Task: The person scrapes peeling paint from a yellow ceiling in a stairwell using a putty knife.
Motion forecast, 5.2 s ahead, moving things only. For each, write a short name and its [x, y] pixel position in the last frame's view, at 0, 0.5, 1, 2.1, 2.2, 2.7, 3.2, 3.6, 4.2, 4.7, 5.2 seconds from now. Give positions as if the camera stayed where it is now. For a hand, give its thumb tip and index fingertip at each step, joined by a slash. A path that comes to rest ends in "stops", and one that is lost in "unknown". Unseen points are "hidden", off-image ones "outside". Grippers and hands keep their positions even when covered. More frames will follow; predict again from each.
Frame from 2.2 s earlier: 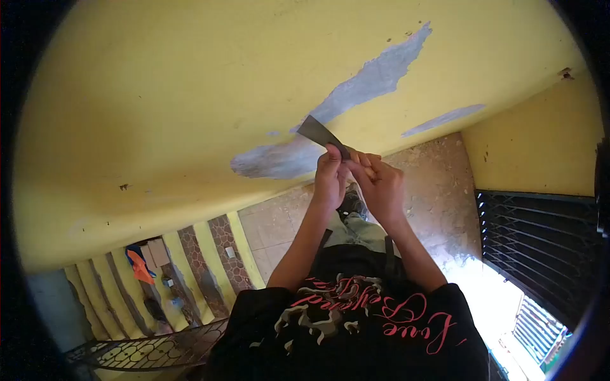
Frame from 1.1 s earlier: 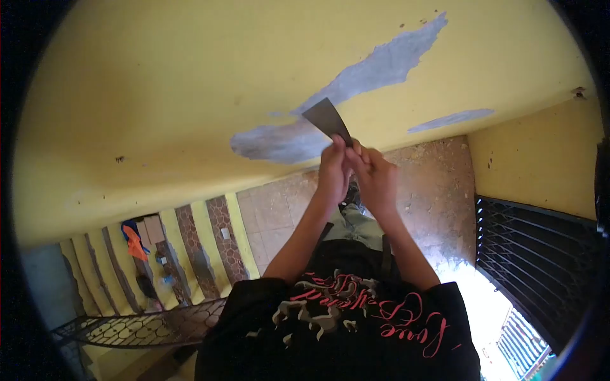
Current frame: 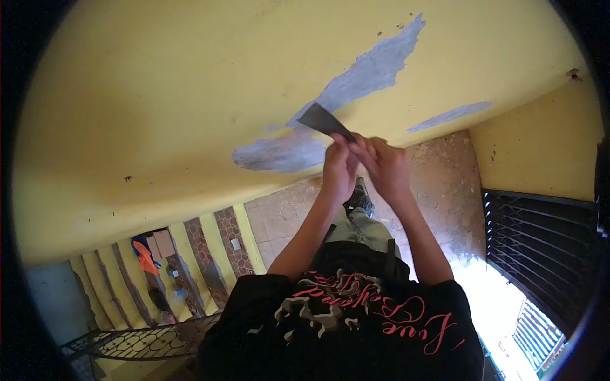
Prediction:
metal putty knife: [335, 128] [328, 129] [320, 132] [323, 134] [324, 133] [324, 136] [321, 127] [314, 127] [316, 130] [321, 130] [348, 152]
left hand: [335, 134]/[358, 151] [332, 142]/[341, 149] [322, 133]/[341, 146] [318, 141]/[346, 154] [322, 140]/[349, 154] [322, 141]/[345, 160] [321, 140]/[347, 157] [310, 134]/[338, 150] [315, 141]/[343, 155] [322, 138]/[343, 155] [341, 156]/[365, 172]
right hand: [355, 146]/[370, 155] [348, 153]/[366, 157] [337, 149]/[353, 152] [347, 159]/[357, 157] [344, 157]/[354, 157] [341, 155]/[355, 157] [341, 159]/[354, 163] [333, 156]/[345, 163] [336, 150]/[346, 159] [337, 155]/[348, 161] [360, 172]/[372, 179]

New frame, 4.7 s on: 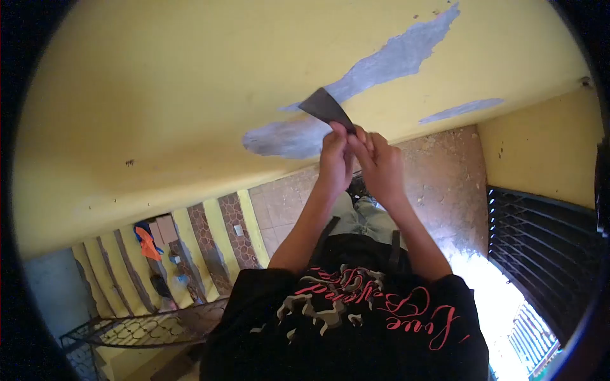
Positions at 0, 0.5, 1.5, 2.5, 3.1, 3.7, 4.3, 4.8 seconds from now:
metal putty knife: [336, 114] [362, 139] [324, 120] [354, 131] [350, 131] [337, 117] [343, 122] [345, 124]
left hand: [338, 123]/[359, 141] [356, 142]/[379, 161] [332, 127]/[351, 138] [353, 141]/[372, 155] [353, 140]/[369, 152] [349, 127]/[360, 134] [359, 136]/[367, 142] [350, 132]/[364, 143]
right hand: [352, 141]/[363, 149] [374, 160]/[385, 168] [344, 139]/[357, 143] [370, 158]/[382, 163] [369, 149]/[379, 153] [361, 138]/[376, 141] [365, 149]/[380, 154] [360, 147]/[374, 151]

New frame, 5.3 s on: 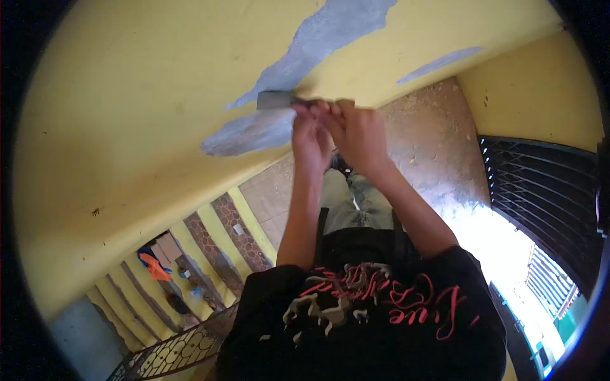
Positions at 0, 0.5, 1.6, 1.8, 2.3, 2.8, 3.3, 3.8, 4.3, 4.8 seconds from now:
metal putty knife: [291, 101] [332, 134] [309, 107] [314, 102] [336, 106] [314, 99] [309, 107] [311, 106] [302, 105] [294, 102]
left hand: [310, 109]/[327, 114] [337, 138]/[359, 145] [305, 113]/[333, 115] [315, 110]/[337, 114] [331, 112]/[356, 117] [313, 104]/[336, 109] [314, 114]/[339, 121] [316, 116]/[341, 119] [305, 112]/[334, 119] [305, 108]/[324, 112]
right hand: [326, 115]/[342, 120] [356, 151]/[361, 144] [328, 119]/[334, 115] [326, 111]/[333, 111] [347, 121]/[351, 115] [330, 116]/[342, 115] [330, 127]/[345, 128] [334, 124]/[348, 122] [326, 122]/[344, 123] [324, 121]/[344, 124]

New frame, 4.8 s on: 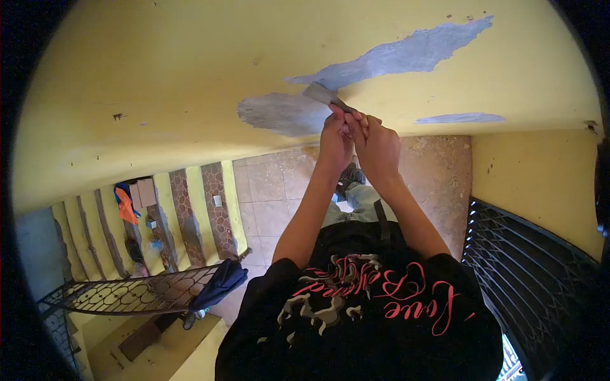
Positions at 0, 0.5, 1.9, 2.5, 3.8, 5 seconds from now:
metal putty knife: [333, 100] [326, 97] [344, 113] [327, 104] [335, 91] [340, 83]
left hand: [340, 108]/[354, 119] [328, 104]/[347, 113] [335, 119]/[367, 126] [321, 105]/[339, 107] [331, 95]/[355, 99] [337, 88]/[367, 97]
right hand: [352, 125]/[366, 135] [349, 117]/[354, 120] [373, 136]/[370, 141] [357, 117]/[360, 110] [364, 112]/[367, 111] [378, 117]/[384, 123]

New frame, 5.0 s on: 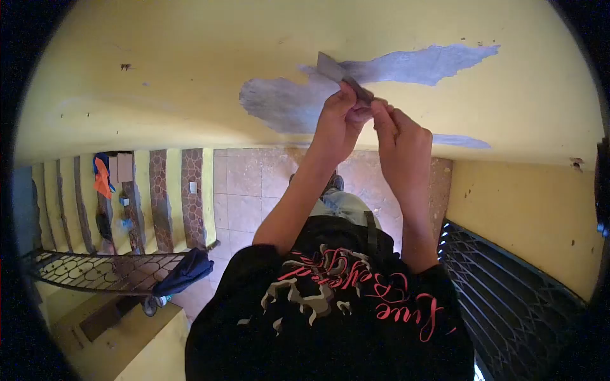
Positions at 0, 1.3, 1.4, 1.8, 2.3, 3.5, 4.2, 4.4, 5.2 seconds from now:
metal putty knife: [347, 79] [354, 68] [350, 73] [381, 80] [369, 70] [351, 75] [353, 73] [344, 72] [334, 86]
left hand: [343, 84]/[369, 97] [355, 76]/[370, 82] [347, 74]/[364, 80] [376, 88]/[396, 100] [367, 76]/[388, 87] [350, 74]/[366, 82] [347, 77]/[371, 87] [335, 68]/[364, 77] [333, 94]/[348, 100]
right hand: [377, 116]/[381, 124] [385, 98]/[386, 94] [384, 99]/[386, 95] [408, 119]/[410, 117] [402, 98]/[404, 101] [386, 110]/[390, 117] [386, 98]/[388, 101] [378, 89]/[383, 94] [355, 116]/[365, 126]

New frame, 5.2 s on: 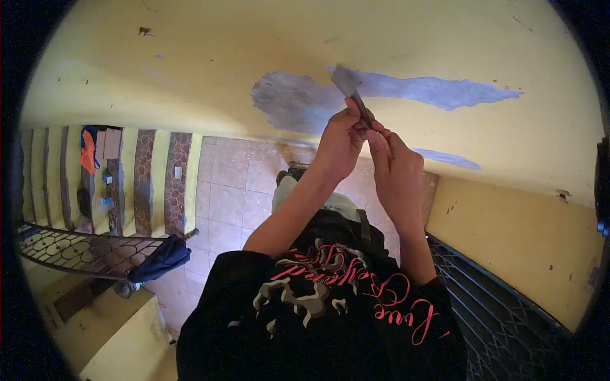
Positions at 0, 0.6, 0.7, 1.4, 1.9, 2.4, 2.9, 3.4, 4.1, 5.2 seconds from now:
metal putty knife: [355, 94] [356, 95] [358, 94] [369, 100] [351, 98] [350, 95] [363, 103] [337, 94] [349, 91] [361, 86]
left hand: [351, 102]/[365, 110] [358, 94]/[373, 104] [355, 99]/[371, 109] [363, 104]/[380, 116] [348, 103]/[361, 111] [356, 106]/[368, 114] [354, 109]/[367, 120] [349, 106]/[359, 112] [345, 107]/[362, 107] [360, 95]/[378, 103]
right hand: [373, 128]/[378, 139] [381, 127]/[385, 131] [377, 129]/[384, 132] [387, 135]/[390, 131] [370, 130]/[377, 131] [377, 132]/[383, 129] [378, 141]/[379, 144] [363, 118]/[370, 129] [376, 122]/[378, 121] [387, 121]/[386, 121]

